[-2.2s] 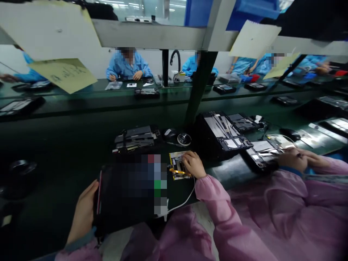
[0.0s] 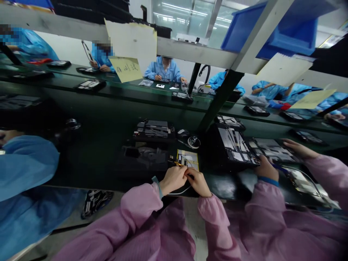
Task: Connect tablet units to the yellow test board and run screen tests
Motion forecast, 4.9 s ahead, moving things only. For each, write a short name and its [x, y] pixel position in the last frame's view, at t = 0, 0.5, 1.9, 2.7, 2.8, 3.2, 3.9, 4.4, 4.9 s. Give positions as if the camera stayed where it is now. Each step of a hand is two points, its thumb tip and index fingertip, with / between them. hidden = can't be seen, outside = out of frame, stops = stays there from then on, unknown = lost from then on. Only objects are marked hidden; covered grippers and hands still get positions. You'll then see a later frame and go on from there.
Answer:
black tablet unit: [144, 159] [144, 159] [144, 155] [132, 124] [132, 103] [128, 103] [118, 103] stops
black tablet unit: [153, 130] [153, 130] [153, 130] [153, 130] [153, 130] [153, 130] [155, 127] [145, 162] [143, 161]
left hand: [183, 176]/[185, 172] [174, 157]/[175, 157] [118, 158]/[123, 154] [108, 136]/[109, 125] [121, 113]/[119, 108] unknown
right hand: [187, 176]/[185, 177] [180, 159]/[181, 159] [178, 163]/[170, 156] [184, 169]/[181, 165] [198, 157]/[196, 155] [197, 145]/[194, 144] [175, 138]/[177, 132] [162, 168]/[162, 160] [162, 162]/[158, 160]

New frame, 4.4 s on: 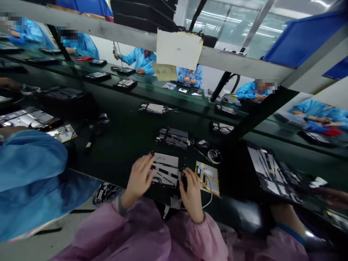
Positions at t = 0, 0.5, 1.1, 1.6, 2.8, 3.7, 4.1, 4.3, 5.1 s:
black tablet unit: [165, 170] [164, 169] [167, 169] [167, 168] [164, 174] [157, 163] stops
left hand: [151, 170]/[151, 157] [152, 177]/[152, 162] [142, 179]/[144, 172] unknown
right hand: [182, 180]/[181, 170] [181, 173]/[177, 170] [199, 176]/[193, 175] [210, 173]/[202, 168] [196, 174]/[195, 174] [213, 180]/[211, 175] [208, 181]/[206, 176] [206, 179]/[203, 175] [204, 179]/[200, 175]

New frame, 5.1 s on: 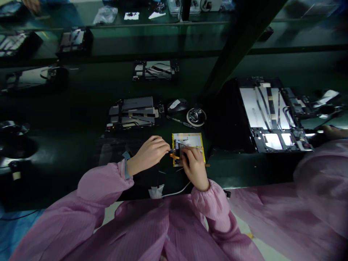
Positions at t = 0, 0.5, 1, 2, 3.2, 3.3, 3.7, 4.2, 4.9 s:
yellow test board: [188, 149] [188, 149] [188, 149] [187, 157] [187, 154] stops
left hand: [169, 151]/[170, 152] [170, 151]/[170, 152] [170, 151]/[170, 152] [186, 187]/[192, 187] [179, 176]/[178, 178] [178, 174]/[177, 178] stops
right hand: [184, 156]/[179, 151] [184, 155]/[180, 151] [177, 159]/[174, 151] [200, 179]/[197, 178] [183, 172]/[180, 172] stops

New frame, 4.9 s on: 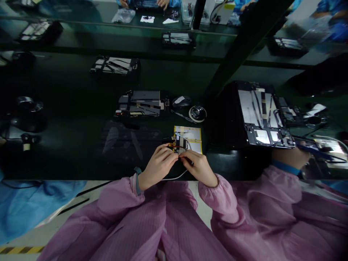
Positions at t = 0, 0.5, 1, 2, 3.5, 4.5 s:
black tablet unit: [132, 144] [132, 144] [136, 142] [135, 142] [132, 158] [139, 147]
left hand: [176, 158]/[178, 161] [177, 159]/[179, 159] [107, 144]/[103, 136] [90, 133]/[100, 129] [91, 137]/[96, 138] [99, 144]/[106, 143]
right hand: [183, 158]/[178, 158] [181, 159]/[177, 159] [192, 137]/[189, 133] [145, 161]/[136, 154] [176, 173]/[183, 158] [154, 163]/[160, 149]

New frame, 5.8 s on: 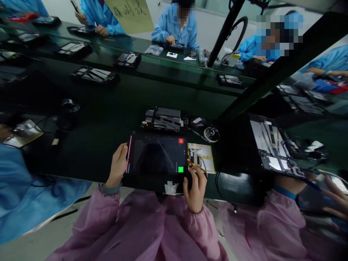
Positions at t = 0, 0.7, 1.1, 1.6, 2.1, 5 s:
right hand: [187, 178]/[189, 168] [170, 182]/[166, 173] [163, 184]/[160, 175] [165, 168]/[166, 156] [163, 178]/[160, 170] [217, 158]/[212, 156]

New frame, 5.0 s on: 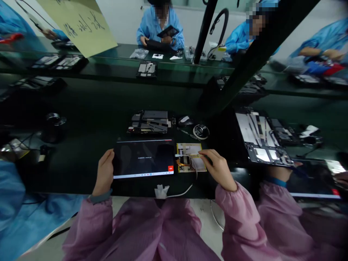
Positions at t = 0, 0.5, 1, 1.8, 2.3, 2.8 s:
thin black cable: hidden [217, 197] [206, 154] [186, 145] [180, 154] [180, 152]
right hand: [203, 156]/[199, 154] [228, 203]/[226, 198] [206, 159]/[204, 156] [187, 151]/[181, 147] [179, 157]/[179, 154] [178, 156]/[180, 154]

